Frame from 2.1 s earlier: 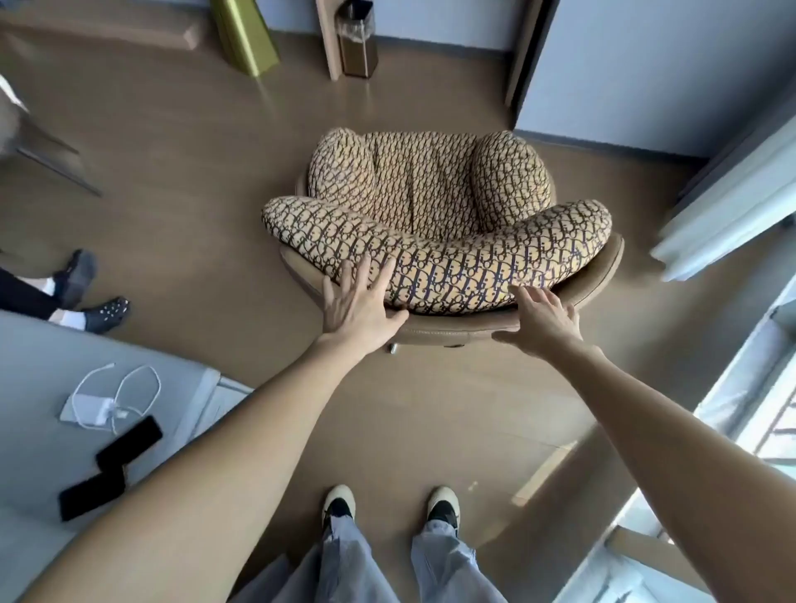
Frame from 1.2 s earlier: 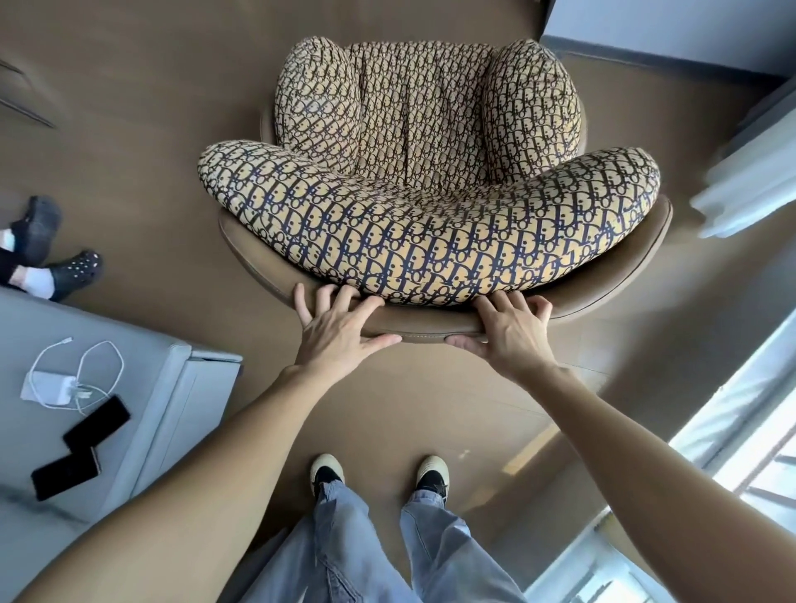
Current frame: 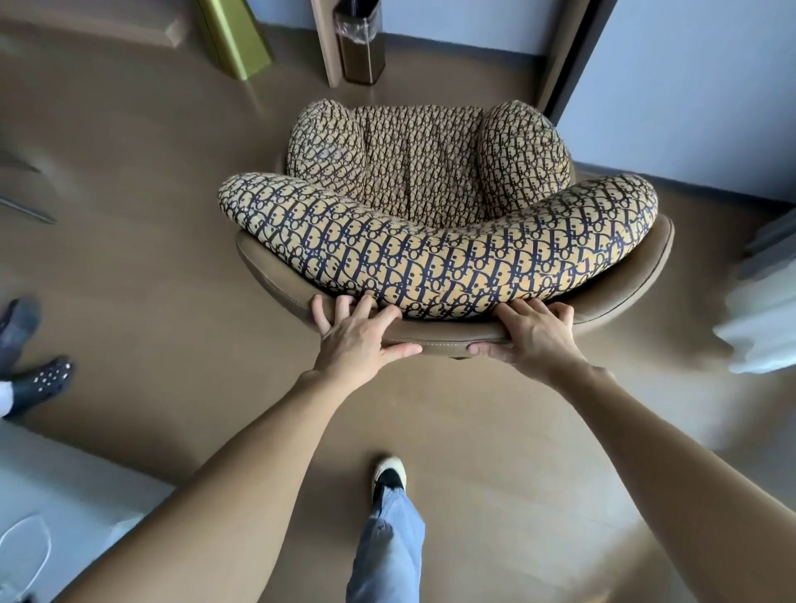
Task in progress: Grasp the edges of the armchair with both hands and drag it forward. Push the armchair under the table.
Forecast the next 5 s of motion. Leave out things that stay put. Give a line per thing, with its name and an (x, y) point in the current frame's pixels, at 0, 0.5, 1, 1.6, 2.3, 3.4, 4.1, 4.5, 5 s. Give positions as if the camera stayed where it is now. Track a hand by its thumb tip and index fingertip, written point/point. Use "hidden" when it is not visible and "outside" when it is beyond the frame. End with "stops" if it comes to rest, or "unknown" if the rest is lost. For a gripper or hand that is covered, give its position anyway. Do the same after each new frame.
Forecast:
brown patterned armchair: (438, 226) (437, 147) (438, 94) (441, 74) (445, 63) (454, 102) stops
left hand: (422, 344)/(396, 322) (414, 211)/(394, 202) (416, 115)/(398, 114) (420, 66)/(403, 71) (427, 42)/(411, 46) (290, 24)/(298, 8) (228, 4)/outside outside (298, 14)/(317, 13)
right hand: (473, 347)/(508, 327) (456, 212)/(485, 206) (453, 114)/(477, 117) (453, 65)/(473, 74) (459, 37)/(478, 50) (327, 2)/(331, 1) (290, 3)/outside (300, 30)/(308, 31) (314, 48)/(324, 46)

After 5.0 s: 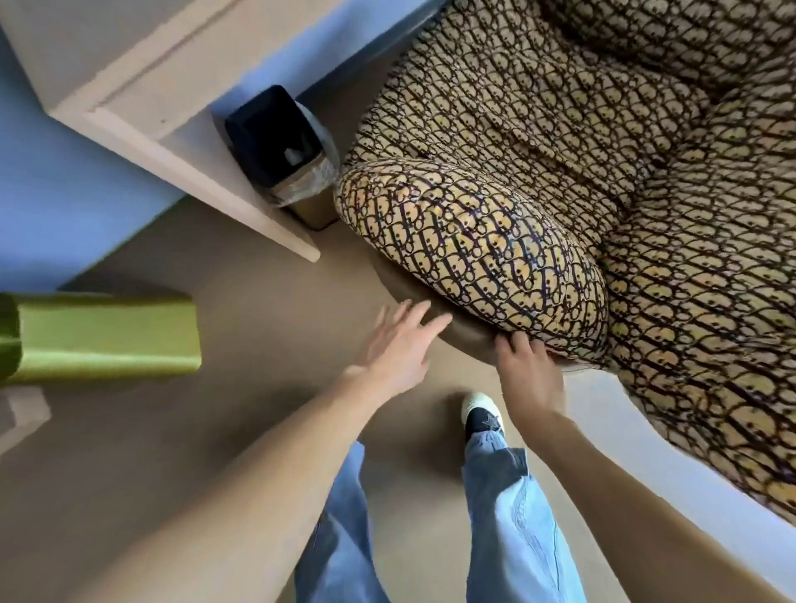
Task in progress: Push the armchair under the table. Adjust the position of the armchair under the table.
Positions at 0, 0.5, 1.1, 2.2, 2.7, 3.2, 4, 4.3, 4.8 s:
brown patterned armchair: (628, 193) (617, 185) (640, 192) (691, 148) (662, 162) (680, 170) stops
left hand: (426, 354)/(448, 310) (403, 318)/(435, 270) (403, 293)/(431, 249) (441, 220)/(454, 198) (414, 212)/(437, 191) (381, 200)/(425, 169) outside unknown
right hand: (516, 374)/(507, 344) (456, 352)/(483, 311) (451, 325)/(459, 290) (484, 268)/(498, 234) (453, 264)/(469, 229) (428, 244)/(446, 197) outside outside outside

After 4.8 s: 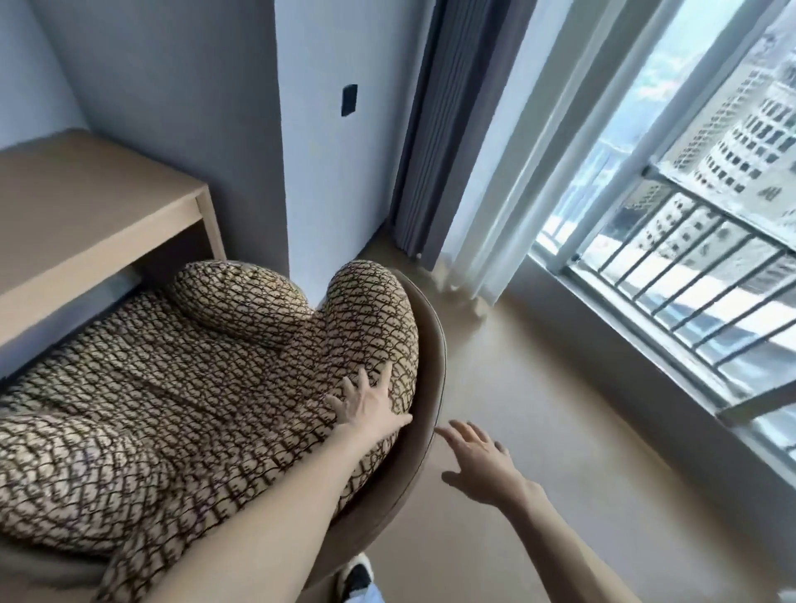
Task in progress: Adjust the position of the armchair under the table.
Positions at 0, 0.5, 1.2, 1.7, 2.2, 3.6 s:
brown patterned armchair: (249, 416) (249, 416) (249, 416) (259, 405) (231, 395) (195, 396)
left hand: (412, 416)/(387, 358) (403, 415)/(380, 360) (446, 467)/(403, 466) (437, 454)/(387, 474) (407, 419)/(358, 438) (377, 416)/(332, 439)
right hand: (445, 473)/(440, 424) (435, 367)/(414, 353) (459, 398)/(429, 383) (440, 373)/(420, 375) (407, 347)/(389, 349) (379, 344)/(364, 345)

